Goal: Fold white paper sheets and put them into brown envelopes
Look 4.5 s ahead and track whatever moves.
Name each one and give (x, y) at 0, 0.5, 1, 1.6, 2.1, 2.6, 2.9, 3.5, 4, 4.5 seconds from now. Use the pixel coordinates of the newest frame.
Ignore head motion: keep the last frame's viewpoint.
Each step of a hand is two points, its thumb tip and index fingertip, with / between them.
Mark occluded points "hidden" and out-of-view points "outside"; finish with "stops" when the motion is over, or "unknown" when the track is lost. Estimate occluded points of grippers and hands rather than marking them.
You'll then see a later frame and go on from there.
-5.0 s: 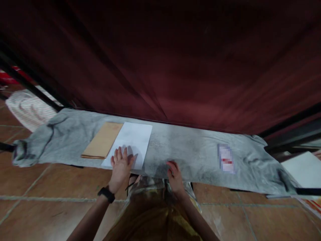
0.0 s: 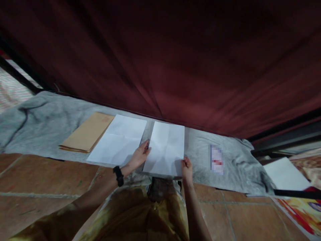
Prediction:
white paper sheet: (166, 148) (164, 149) (176, 120) (168, 150) (165, 154) (165, 153) (165, 153) (165, 154) (165, 153) (159, 147)
left hand: (149, 149)/(149, 142) (153, 141)/(151, 141) (159, 119)/(155, 118) (150, 148)/(155, 148) (149, 153)/(156, 148) (162, 148)/(163, 139) (160, 147)/(159, 138) (146, 161)/(147, 150) (151, 154)/(150, 145) (144, 149)/(145, 142)
right hand: (182, 161)/(180, 159) (180, 148)/(179, 148) (193, 127)/(193, 127) (184, 157)/(180, 151) (184, 158)/(180, 149) (166, 151)/(168, 143) (176, 152)/(179, 145) (182, 169)/(183, 160) (177, 165)/(180, 156) (171, 164)/(173, 154)

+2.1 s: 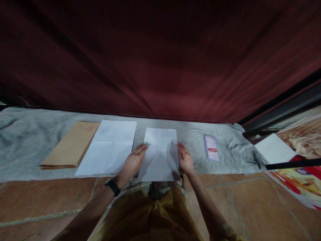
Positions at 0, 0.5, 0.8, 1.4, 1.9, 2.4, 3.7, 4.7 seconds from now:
white paper sheet: (160, 152) (160, 151) (160, 152) (160, 152) (160, 151) (153, 147) (158, 147) (159, 151)
left hand: (143, 155)/(150, 148) (156, 147)/(155, 138) (154, 147)/(151, 138) (142, 163)/(141, 151) (145, 156)/(143, 146) (138, 151)/(137, 144) (154, 171)/(153, 158) (138, 178)/(152, 170)
right hand: (179, 152)/(174, 145) (161, 149)/(162, 141) (171, 148)/(173, 140) (179, 164)/(179, 155) (174, 161)/(175, 151) (167, 161)/(168, 151) (165, 168)/(163, 158) (181, 175)/(171, 164)

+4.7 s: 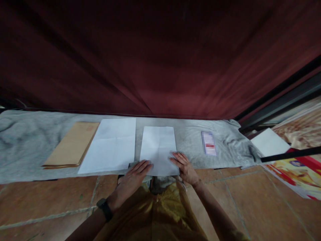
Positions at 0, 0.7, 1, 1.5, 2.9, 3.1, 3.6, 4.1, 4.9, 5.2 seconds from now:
white paper sheet: (159, 149) (160, 150) (160, 151) (161, 144) (162, 139) stops
left hand: (139, 175)/(152, 166) (140, 169)/(156, 160) (142, 167)/(156, 161) (148, 150)/(146, 154) (149, 137)/(146, 140) (149, 136)/(146, 139) (150, 136)/(146, 139) (149, 134)/(146, 137) (151, 137)/(149, 133) (161, 143)/(160, 136)
right hand: (180, 170)/(170, 160) (175, 168)/(166, 161) (172, 170)/(165, 164) (173, 157)/(171, 154) (177, 142)/(178, 144) stops

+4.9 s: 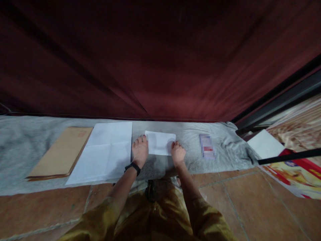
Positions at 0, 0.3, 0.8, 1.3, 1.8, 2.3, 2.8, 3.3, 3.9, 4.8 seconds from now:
left hand: (147, 142)/(145, 138) (158, 148)/(157, 140) (161, 150)/(158, 141) (155, 151)/(157, 141) (154, 152)/(154, 143) (130, 161)/(131, 152) (133, 161)/(135, 155) (145, 157)/(145, 148) (154, 153)/(150, 143) (153, 154)/(153, 144)
right hand: (175, 144)/(176, 146) (175, 144)/(176, 145) (175, 143)/(176, 145) (154, 149)/(156, 141) (161, 151)/(164, 143) (162, 152)/(163, 143) (162, 152)/(163, 143) (161, 151)/(164, 143) (166, 151)/(169, 143) (164, 149)/(164, 141)

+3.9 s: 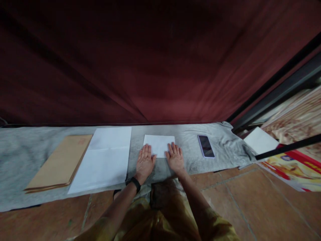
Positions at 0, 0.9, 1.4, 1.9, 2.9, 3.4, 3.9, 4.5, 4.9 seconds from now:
white paper sheet: (159, 146) (159, 146) (159, 146) (160, 148) (160, 155) stops
left hand: (154, 156)/(150, 147) (154, 157)/(153, 147) (154, 157)/(153, 147) (153, 157)/(150, 148) (154, 171)/(157, 163) (158, 175)/(159, 164) (160, 179)/(163, 167) (156, 180)/(155, 167) (154, 176)/(156, 167)
right hand: (167, 153)/(169, 145) (164, 151)/(164, 144) (165, 142)/(165, 135) unknown

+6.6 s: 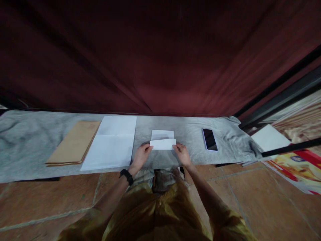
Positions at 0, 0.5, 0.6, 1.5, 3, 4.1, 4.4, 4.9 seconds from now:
left hand: (152, 147)/(152, 150) (153, 141)/(152, 143) (153, 141)/(151, 142) (153, 139)/(151, 139) (155, 139)/(153, 137) stops
right hand: (174, 146)/(173, 149) (174, 143)/(174, 144) (174, 142)/(174, 143) (174, 138)/(174, 140) (173, 136)/(175, 137) (172, 136)/(175, 136) (173, 136)/(174, 135) (156, 142)/(156, 135)

